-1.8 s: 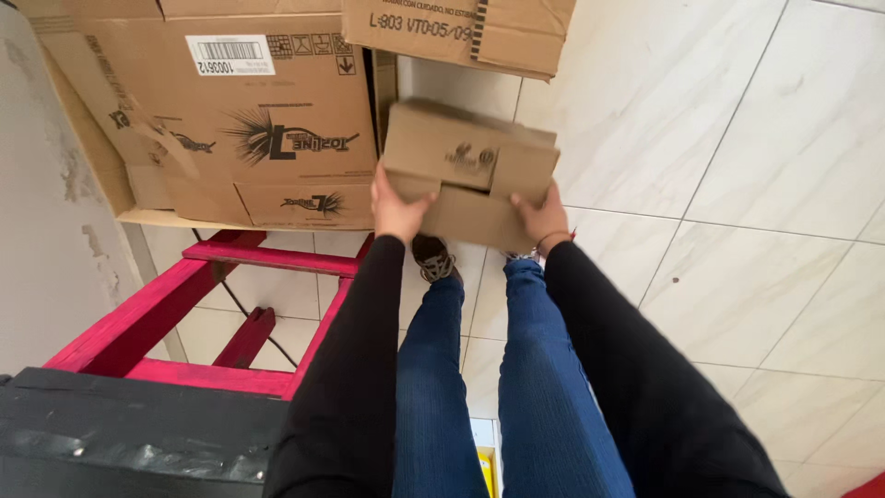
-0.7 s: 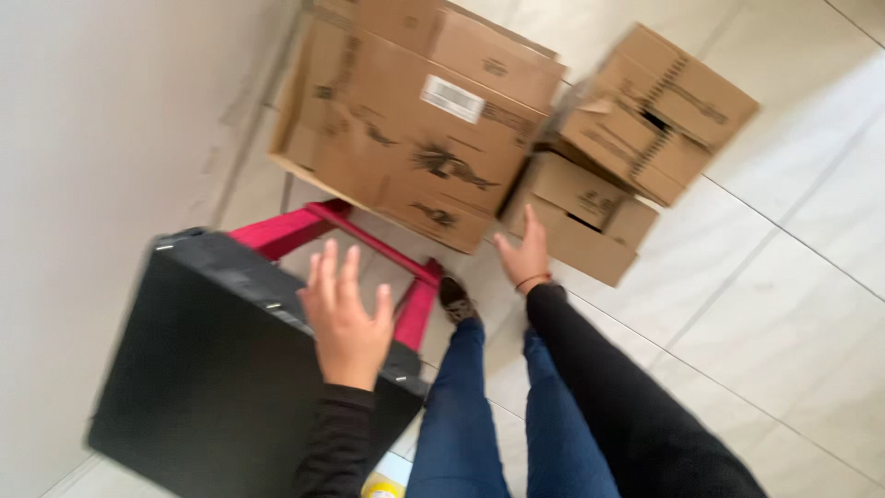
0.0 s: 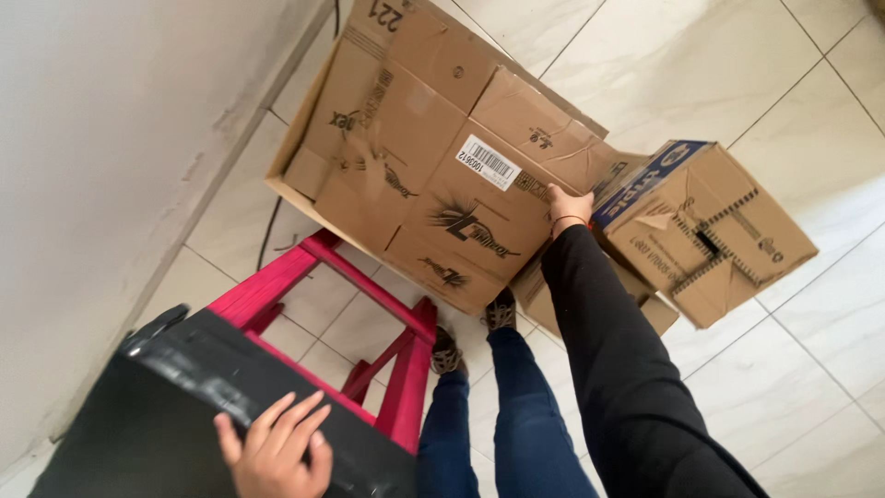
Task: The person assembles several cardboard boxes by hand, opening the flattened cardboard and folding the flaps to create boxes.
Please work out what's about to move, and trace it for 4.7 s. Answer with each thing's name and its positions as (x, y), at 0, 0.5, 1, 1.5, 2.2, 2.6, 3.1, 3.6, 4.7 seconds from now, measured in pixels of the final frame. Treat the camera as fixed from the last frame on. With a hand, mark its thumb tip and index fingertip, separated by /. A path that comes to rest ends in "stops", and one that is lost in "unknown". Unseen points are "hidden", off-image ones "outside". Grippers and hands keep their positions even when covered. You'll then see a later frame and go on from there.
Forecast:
Topline cardboard box with barcode label: (463, 166) (446, 162) (450, 150) (441, 217) (70, 470) outside outside outside outside
left hand: (316, 430)/(329, 411) (313, 432)/(326, 416) (313, 421)/(323, 406) (134, 466)/(75, 423) outside outside outside outside outside
right hand: (550, 183)/(587, 191) (534, 182)/(556, 181) (562, 169)/(581, 161) (591, 294)/(620, 275) (165, 474)/(40, 410) outside outside outside outside

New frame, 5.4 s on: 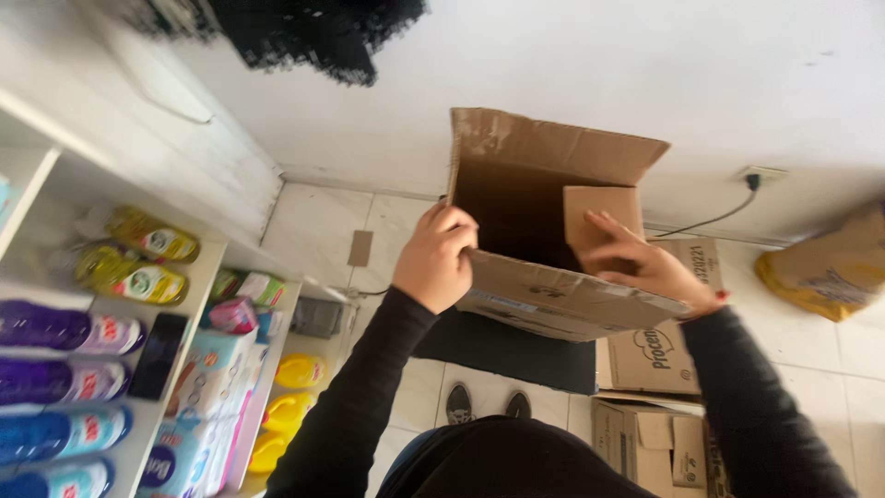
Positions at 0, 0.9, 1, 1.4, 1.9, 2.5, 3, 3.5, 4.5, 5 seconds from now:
Topline cardboard box with barcode label: (550, 228) (565, 231) (565, 231) (554, 234) (553, 235) (539, 249) (539, 242) (551, 240) (559, 225) (550, 238)
left hand: (457, 249)/(463, 256) (486, 235)/(477, 209) (479, 232)/(481, 197) (538, 279)/(519, 250) (539, 188)/(479, 133) (518, 192)/(586, 148) (588, 195)/(625, 181) (592, 151)/(625, 142) (570, 147)/(622, 155) (606, 201)/(616, 187)
right hand: (603, 278)/(588, 256) (684, 247)/(636, 226) (644, 263)/(633, 229) (614, 265)/(634, 224) (622, 196)/(665, 105) (554, 233)/(642, 199) (574, 221)/(630, 188) (621, 209)/(633, 181) (649, 210)/(656, 196) (640, 207)/(648, 187)

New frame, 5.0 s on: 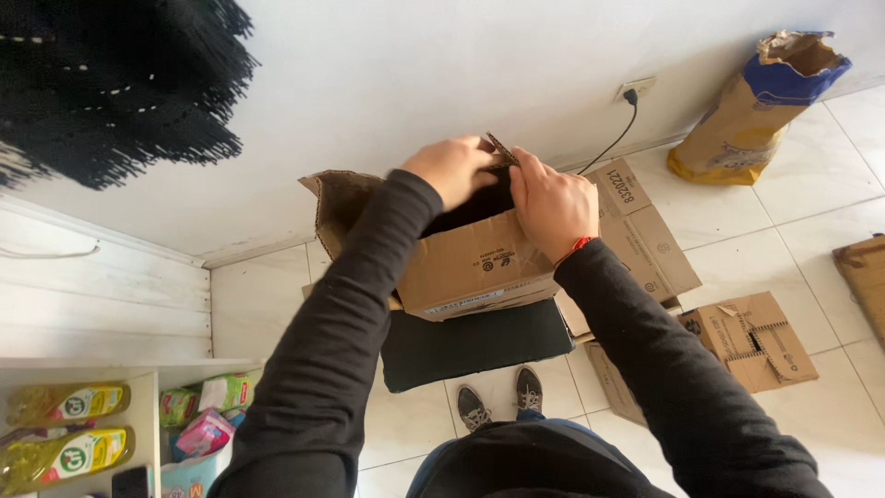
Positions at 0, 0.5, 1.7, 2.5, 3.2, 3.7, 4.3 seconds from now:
Topline cardboard box with barcode label: (456, 235) (445, 237) (458, 244) (458, 247) (467, 243) (486, 236) (486, 241)
left hand: (490, 180)/(495, 164) (296, 231)/(277, 196) (343, 204)/(342, 190) (368, 199)/(349, 190) (401, 224)/(398, 202) (399, 229)/(377, 197) (378, 230)/(365, 211)
right hand: (518, 176)/(518, 155) (514, 183)/(510, 137) (503, 250)/(490, 165) (493, 243)/(486, 169) (465, 246)/(473, 176) (458, 219)/(432, 194) (543, 222)/(569, 170)

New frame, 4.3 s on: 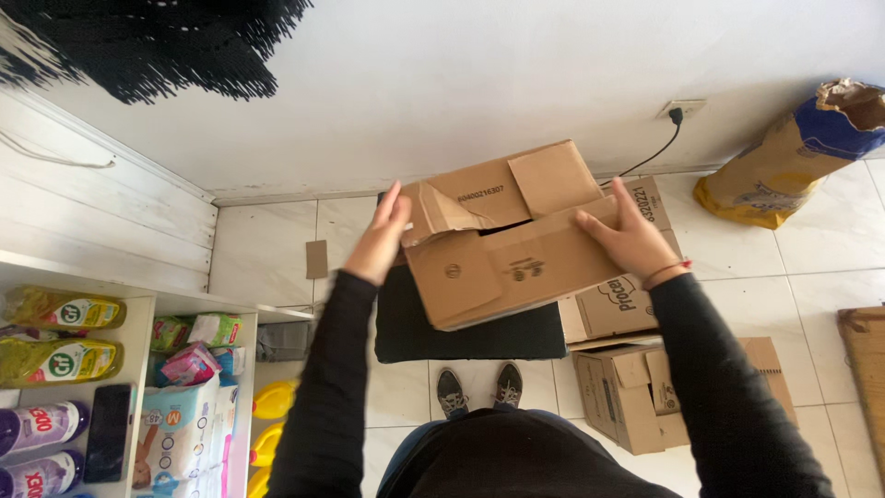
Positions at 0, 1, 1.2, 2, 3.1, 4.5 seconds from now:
Topline cardboard box with barcode label: (509, 232) (488, 238) (486, 241) (489, 247) (495, 246) (472, 242)
left hand: (403, 199)/(392, 177) (418, 194)/(383, 163) (426, 193)/(381, 176) (425, 183)/(399, 203) (399, 269)/(397, 228) (430, 333)/(443, 323)
right hand: (570, 224)/(607, 178) (579, 194)/(606, 178) (543, 211)/(586, 185) (564, 197)/(566, 209) (625, 255)/(598, 214) (531, 277)/(529, 244)

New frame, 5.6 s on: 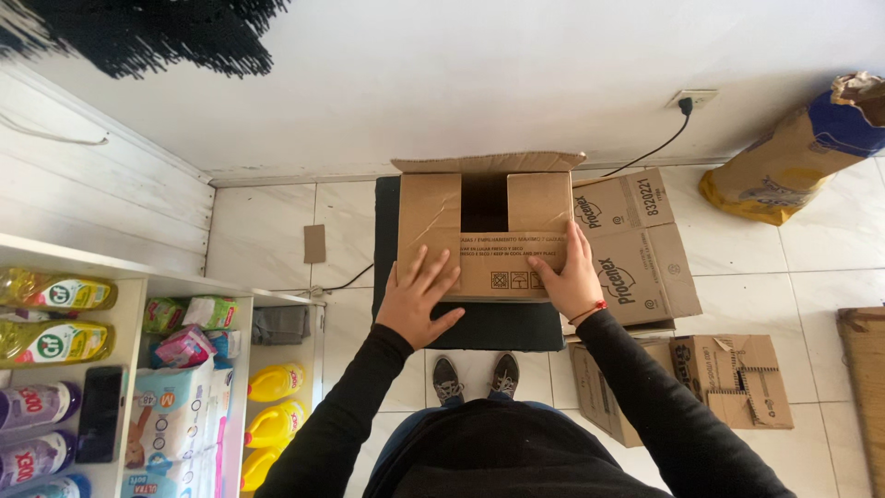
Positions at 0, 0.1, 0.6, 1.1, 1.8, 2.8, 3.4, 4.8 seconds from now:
Topline cardboard box with barcode label: (484, 230) (485, 232) (482, 238) (492, 252) (491, 262) (515, 279) (521, 284) (491, 246)
left hand: (459, 307)/(459, 273) (455, 291)/(454, 272) (430, 226)/(473, 154) (518, 182)/(564, 154) (499, 169)/(517, 173) (489, 224)/(522, 193) (493, 217)/(516, 186) (462, 263)/(450, 222)
right hand: (529, 261)/(571, 222) (531, 261)/(569, 222) (492, 224)/(551, 195) (510, 226)/(536, 180) (550, 216)/(532, 185) (550, 206)/(532, 179) (549, 208)/(528, 176) (516, 198)/(531, 169)

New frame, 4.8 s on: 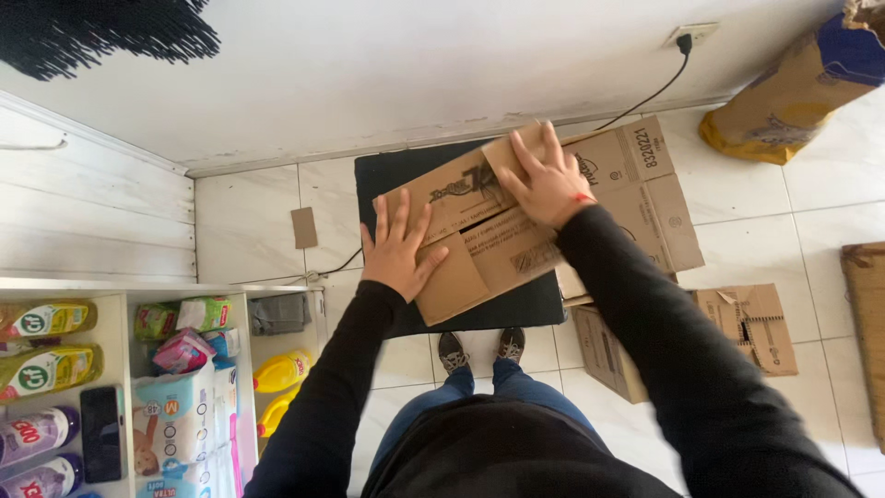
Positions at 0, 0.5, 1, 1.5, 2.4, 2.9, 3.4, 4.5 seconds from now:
Topline cardboard box with barcode label: (477, 228) (475, 230) (468, 233) (464, 240) outside outside (803, 464) (796, 420)
left hand: (448, 250)/(431, 206) (408, 217)/(367, 174) (417, 227)/(365, 201) (381, 219)/(367, 212) (880, 413)/(816, 358) outside/(821, 445) (743, 425)/(741, 387) (557, 322)/(566, 296)
right hand: (500, 174)/(515, 138) (566, 184)/(590, 161) (530, 233)/(556, 208) (528, 240)/(569, 209) outside outside (758, 478)/(753, 490) (618, 354)/(619, 343)

